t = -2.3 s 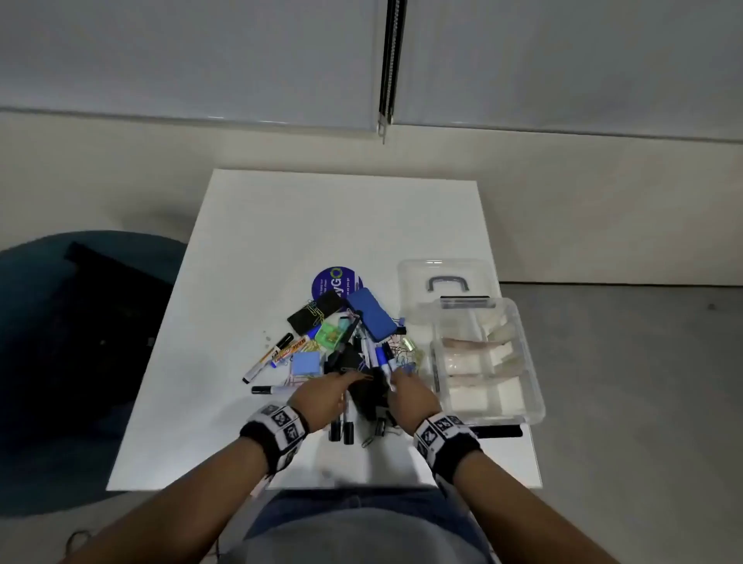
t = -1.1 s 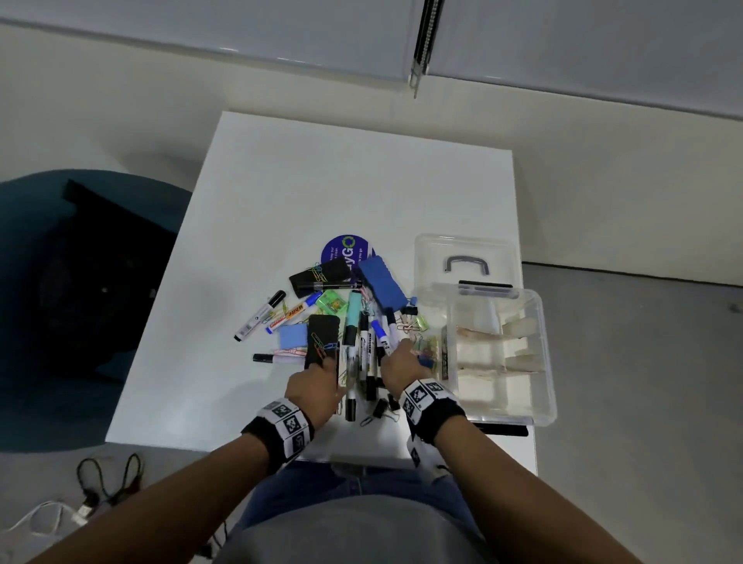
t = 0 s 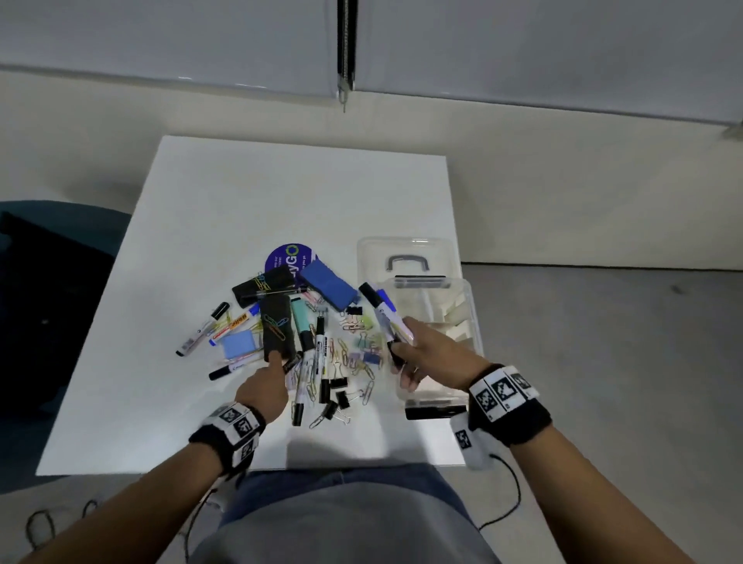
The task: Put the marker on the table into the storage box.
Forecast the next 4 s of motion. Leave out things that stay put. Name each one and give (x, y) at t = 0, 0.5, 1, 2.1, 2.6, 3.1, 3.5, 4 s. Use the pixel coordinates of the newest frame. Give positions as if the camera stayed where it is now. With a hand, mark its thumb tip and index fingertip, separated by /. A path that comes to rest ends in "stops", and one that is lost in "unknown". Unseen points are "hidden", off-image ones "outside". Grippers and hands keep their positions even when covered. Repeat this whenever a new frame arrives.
pair of blue-capped and black-capped markers: (389, 314) (423, 385) hidden (423, 372) stops
black markers: (301, 395) (371, 353) (429, 379) (424, 387) stops
white markers with black caps: (236, 365) (236, 365) (236, 365) (236, 365) (261, 372) (248, 368) (249, 368) (326, 342)
white marker with black cap: (320, 343) (320, 343) (320, 343) (320, 343) (332, 333) (338, 324) (343, 316) (422, 345)
left hand: (276, 382)/(271, 347) (367, 363)/(368, 356) (421, 379)/(426, 359) (302, 382)/(282, 372) (244, 388)/(249, 374) (240, 372)/(243, 350) (224, 370)/(230, 354) (303, 354)/(298, 354)
right hand: (393, 343)/(393, 343) (458, 383)/(443, 376) (469, 359)/(467, 369) (320, 358)/(336, 347) (327, 355)/(339, 345) (321, 339)/(343, 324) (334, 329)/(339, 325) (447, 337)/(423, 332)

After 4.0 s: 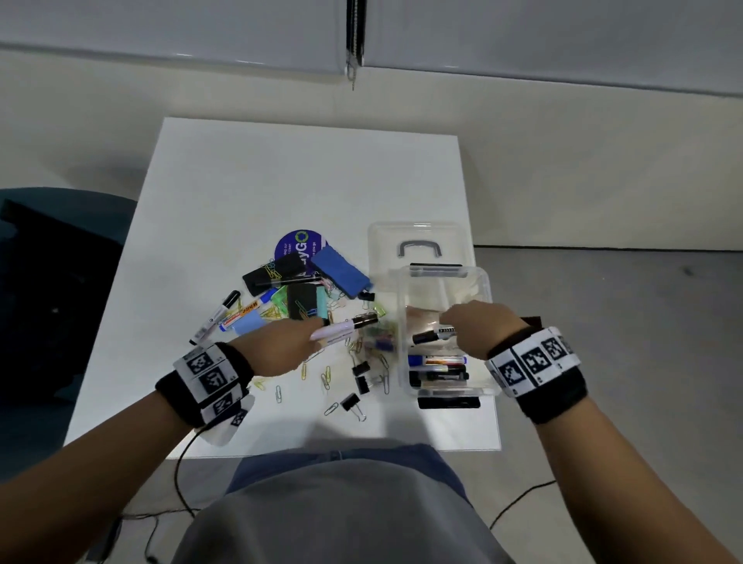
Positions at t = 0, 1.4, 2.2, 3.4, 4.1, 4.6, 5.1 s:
white markers with black caps: (339, 330) (467, 361) hidden hidden hidden hidden hidden
white marker with black cap: (439, 334) (446, 369) hidden hidden hidden hidden hidden
blue-capped orange-label marker and black-capped marker: (232, 314) (232, 314) (232, 314) (237, 304) (251, 286) (313, 287) (405, 330)
teal highlighter and black pen: (322, 303) (322, 303) (322, 303) (331, 298) (299, 288) (394, 275) (441, 361)
left hand: (319, 344)/(314, 344) (414, 342)/(407, 325) (303, 319)/(296, 326) (243, 319)/(235, 319) (262, 298)/(250, 299) (322, 297)/(319, 281) (405, 342)/(410, 331)
right hand: (465, 326)/(440, 321) (516, 361)/(503, 360) (454, 355)/(455, 364) (336, 311)/(345, 290) (315, 295)/(316, 284) (408, 290)/(401, 283) (473, 370)/(445, 352)

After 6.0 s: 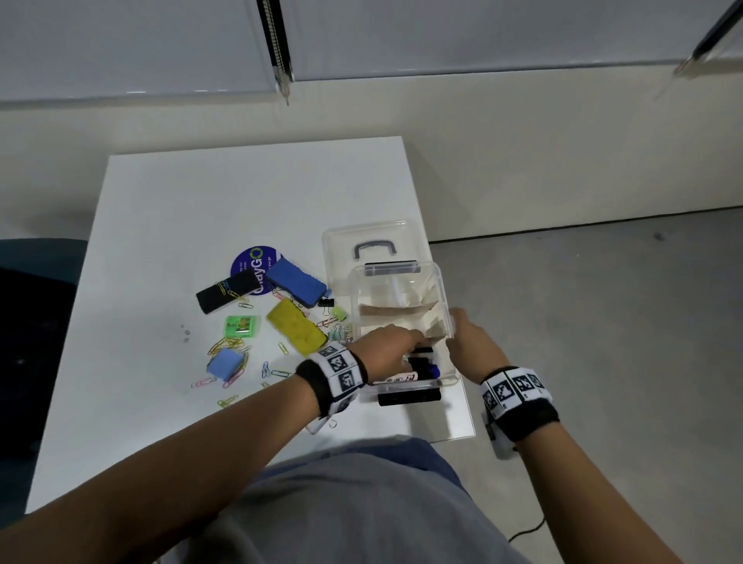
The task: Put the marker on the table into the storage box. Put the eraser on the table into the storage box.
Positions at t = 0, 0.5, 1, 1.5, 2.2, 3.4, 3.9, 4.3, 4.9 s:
yellow and black whiteboard eraser: (297, 327) (303, 333) (270, 321) (259, 308) (270, 297) (367, 320) (373, 322) (367, 319) (367, 319)
blue whiteboard eraser: (296, 281) (296, 281) (296, 281) (296, 281) (296, 281) (306, 279) (304, 267) (291, 278) (279, 280)
blue-capped orange-label marker and black-capped marker: (416, 373) (406, 370) (395, 366) stops
left hand: (406, 366)/(422, 346) (283, 334)/(306, 308) (278, 337)/(283, 308) (265, 295)/(262, 281) (269, 313)/(274, 309) (294, 293)/(307, 264) (308, 264)/(308, 263) (310, 281)/(303, 271) (273, 252)/(277, 264)
right hand: (454, 343)/(449, 317) (334, 324)/(324, 317) (289, 347)/(290, 321) (275, 294)/(267, 304) (268, 303)/(295, 274) (396, 321)/(396, 324) (394, 333)/(393, 338) (318, 286)/(324, 279) (311, 309)/(315, 304)

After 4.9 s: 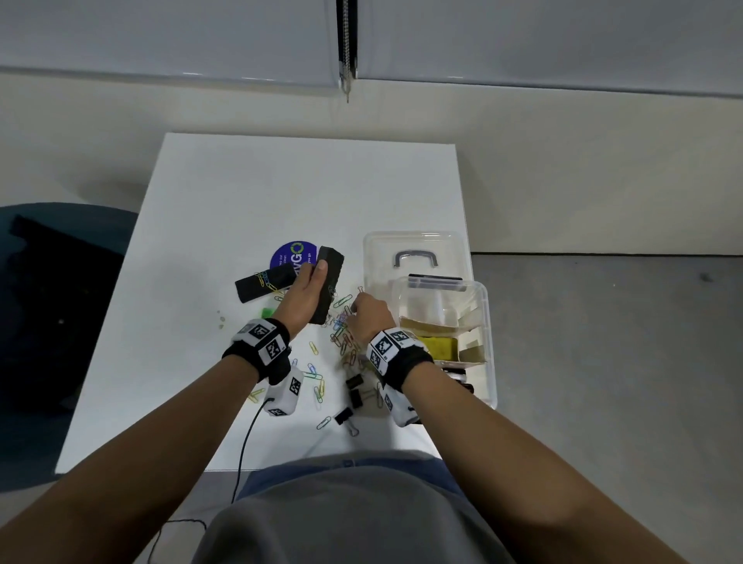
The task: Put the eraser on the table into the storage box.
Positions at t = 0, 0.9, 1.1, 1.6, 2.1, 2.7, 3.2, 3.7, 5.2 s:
blue whiteboard eraser: (325, 284) (380, 295) (423, 302) (436, 347) (420, 347) (435, 346) (435, 346) (435, 346) hidden
black eraser with orange and purple label: (266, 281) (266, 281) (266, 281) (266, 281) (266, 281) (276, 276) (326, 309) (343, 310) (412, 348)
left hand: (326, 256)/(323, 266) (388, 311)/(373, 285) (423, 321)/(411, 281) (401, 315)/(391, 309) (401, 312)/(394, 314) (262, 293)/(264, 271) (324, 312)/(328, 309) (302, 323)/(304, 315) (403, 323)/(392, 305)
right hand: (350, 314)/(354, 310) (404, 253)/(397, 280) (432, 283)/(433, 288) (453, 334)/(457, 331) (444, 351)/(429, 350) (322, 326)/(319, 332) (330, 289)/(333, 301) (363, 298)/(359, 274) (414, 346)/(428, 352)

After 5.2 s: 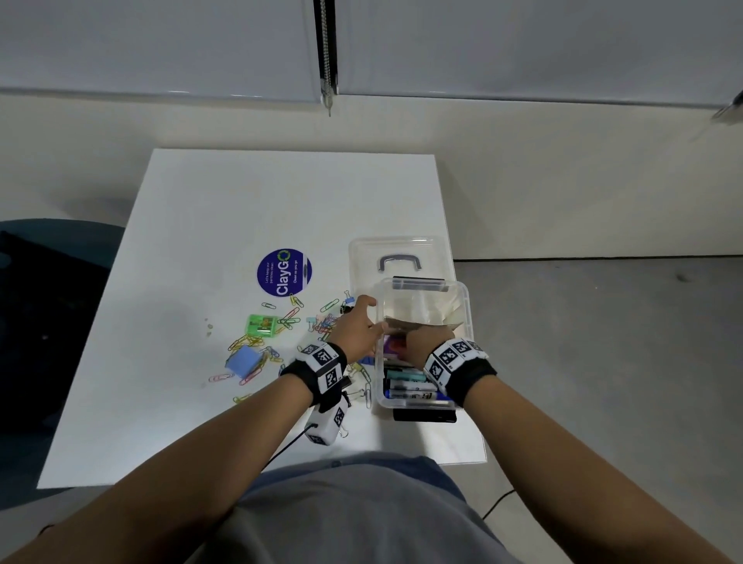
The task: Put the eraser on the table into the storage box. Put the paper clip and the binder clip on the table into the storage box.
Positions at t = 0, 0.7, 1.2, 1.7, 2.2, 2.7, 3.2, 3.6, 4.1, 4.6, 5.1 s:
black eraser with orange and purple label: (397, 345) (429, 341) stops
small green eraser: (262, 326) (262, 326) (262, 342) (362, 296) (423, 333) (419, 339) stops
small light blue eraser: (244, 362) (250, 352) (236, 347) (319, 326) (403, 331) (404, 341) (395, 342) stops
left hand: (387, 321)/(377, 305) (259, 357)/(239, 341) (239, 350)/(236, 342) (319, 318)/(317, 312) (403, 337)/(397, 325) (384, 341)/(390, 334) (303, 317)/(309, 310) (302, 326)/(306, 314) (304, 319)/(309, 307) (296, 328)/(299, 317) (309, 338)/(311, 343)
right hand: (399, 344)/(413, 351) (287, 319)/(279, 304) (265, 349)/(259, 325) (348, 305)/(355, 284) (411, 342)/(434, 324) (422, 345)/(430, 334) (341, 339)/(340, 330) (340, 365)/(355, 345) (336, 349)/(337, 347) (343, 360)/(353, 317) (336, 349)/(342, 345)

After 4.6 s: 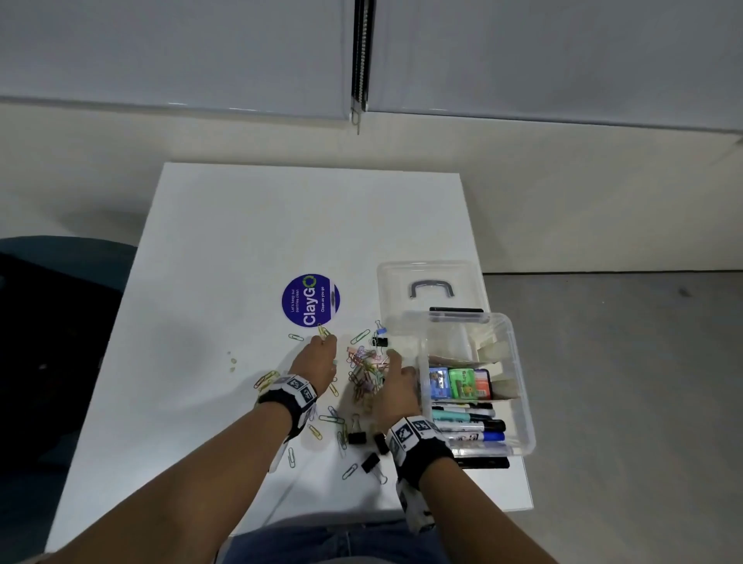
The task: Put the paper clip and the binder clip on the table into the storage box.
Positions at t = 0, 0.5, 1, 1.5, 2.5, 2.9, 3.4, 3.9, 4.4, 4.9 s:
small bunch of colored clips: (392, 365) (386, 371) (404, 345) (460, 326) (433, 347) stops
few paper clips: hidden (356, 373) (369, 389) (452, 335) hidden hidden hidden hidden hidden hidden
black binder clip: (380, 342) (380, 342) (380, 342) (380, 342) (380, 342) (380, 342) (379, 335) (370, 359) (367, 369) (360, 374)
left hand: (328, 363)/(330, 350) (346, 377)/(347, 381) (370, 402)/(367, 403) (443, 340)/(446, 338) (334, 363)/(336, 354) (333, 369)/(333, 359) (331, 374)/(328, 361) (313, 366)/(318, 359) (329, 374)/(325, 366) (335, 374)/(338, 365)
right hand: (384, 401)/(391, 353) (374, 388)/(378, 382) (402, 343)/(401, 347) (463, 332)/(459, 326) (385, 376)/(389, 356) (378, 358)/(387, 346) (375, 347)/(387, 334) (367, 367)/(385, 346) (383, 368)/(386, 355) (377, 372)/(370, 358)

